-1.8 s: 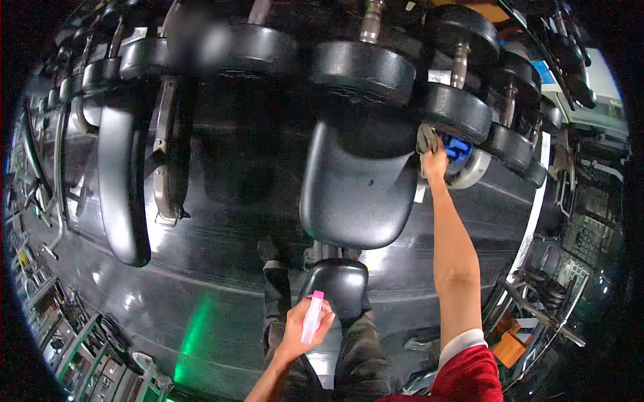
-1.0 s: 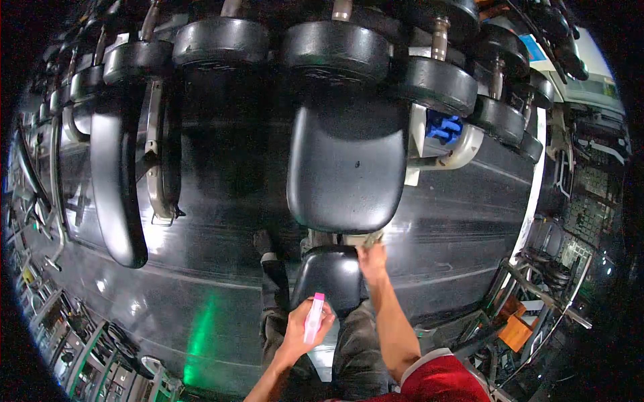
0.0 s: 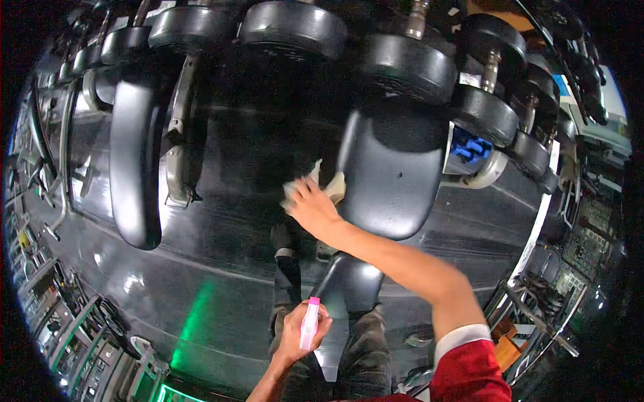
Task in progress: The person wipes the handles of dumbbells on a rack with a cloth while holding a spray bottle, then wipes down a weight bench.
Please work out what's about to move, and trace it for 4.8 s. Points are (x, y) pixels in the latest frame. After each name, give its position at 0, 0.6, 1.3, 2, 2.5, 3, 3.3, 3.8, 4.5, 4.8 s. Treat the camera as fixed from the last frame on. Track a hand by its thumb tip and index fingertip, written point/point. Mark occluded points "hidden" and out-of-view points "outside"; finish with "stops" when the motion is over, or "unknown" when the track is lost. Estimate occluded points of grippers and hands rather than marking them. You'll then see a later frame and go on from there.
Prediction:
beige cleaning cloth: (324, 186) (347, 88) (423, 124) (441, 140) (411, 115) (396, 117) (434, 130) (411, 119) (360, 174) (400, 117)
spray bottle with pink nozzle: (310, 325) (309, 316) (345, 321) (355, 325) (374, 328) (353, 329) (357, 332) (341, 332) (338, 337) (338, 338)
left hand: (328, 320)/(321, 312) (326, 312)/(320, 302) (361, 318)/(358, 308) (370, 322)/(367, 311) (388, 324)/(387, 313) (370, 325)/(368, 314) (372, 326)/(371, 317) (358, 326)/(354, 318) (356, 331)/(352, 321) (357, 332)/(353, 322)
right hand: (306, 206)/(299, 200) (353, 100)/(345, 92) (416, 145)/(417, 127) (439, 160)/(439, 139) (417, 134)/(408, 116) (399, 127)/(391, 117) (432, 145)/(431, 127) (416, 139)/(415, 117) (371, 193)/(361, 176) (405, 137)/(402, 115)

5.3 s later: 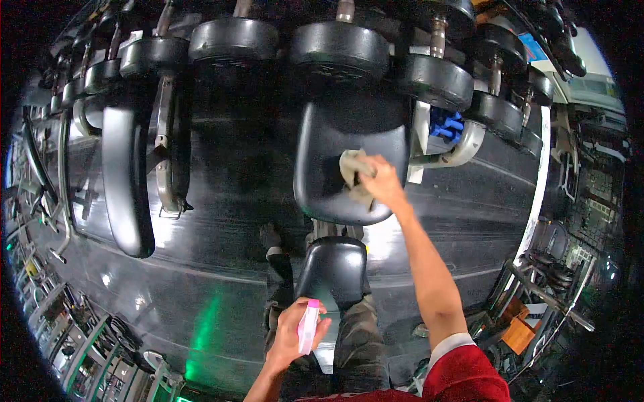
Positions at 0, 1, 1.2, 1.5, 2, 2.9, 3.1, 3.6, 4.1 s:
beige cleaning cloth: (355, 173) (381, 133) (382, 187) (402, 121) (377, 216) (312, 127) (301, 193) (406, 189) (393, 175)
spray bottle with pink nozzle: (309, 328) (306, 321) (310, 321) (307, 320) (295, 323) (261, 330) (262, 329) (277, 329) (285, 324)
left hand: (328, 320)/(321, 309) (327, 312)/(320, 305) (332, 311)/(324, 304) (329, 312)/(321, 305) (317, 316)/(310, 308) (283, 323)/(274, 315) (286, 320)/(276, 313) (299, 321)/(291, 313) (309, 316)/(300, 309)
right hand: (363, 173)/(360, 155) (383, 158)/(380, 140) (391, 200)/(385, 184) (404, 137)/(406, 122) (367, 228)/(377, 215) (314, 150)/(310, 137) (308, 214)/(300, 205) (401, 205)/(402, 191) (382, 195)/(383, 183)

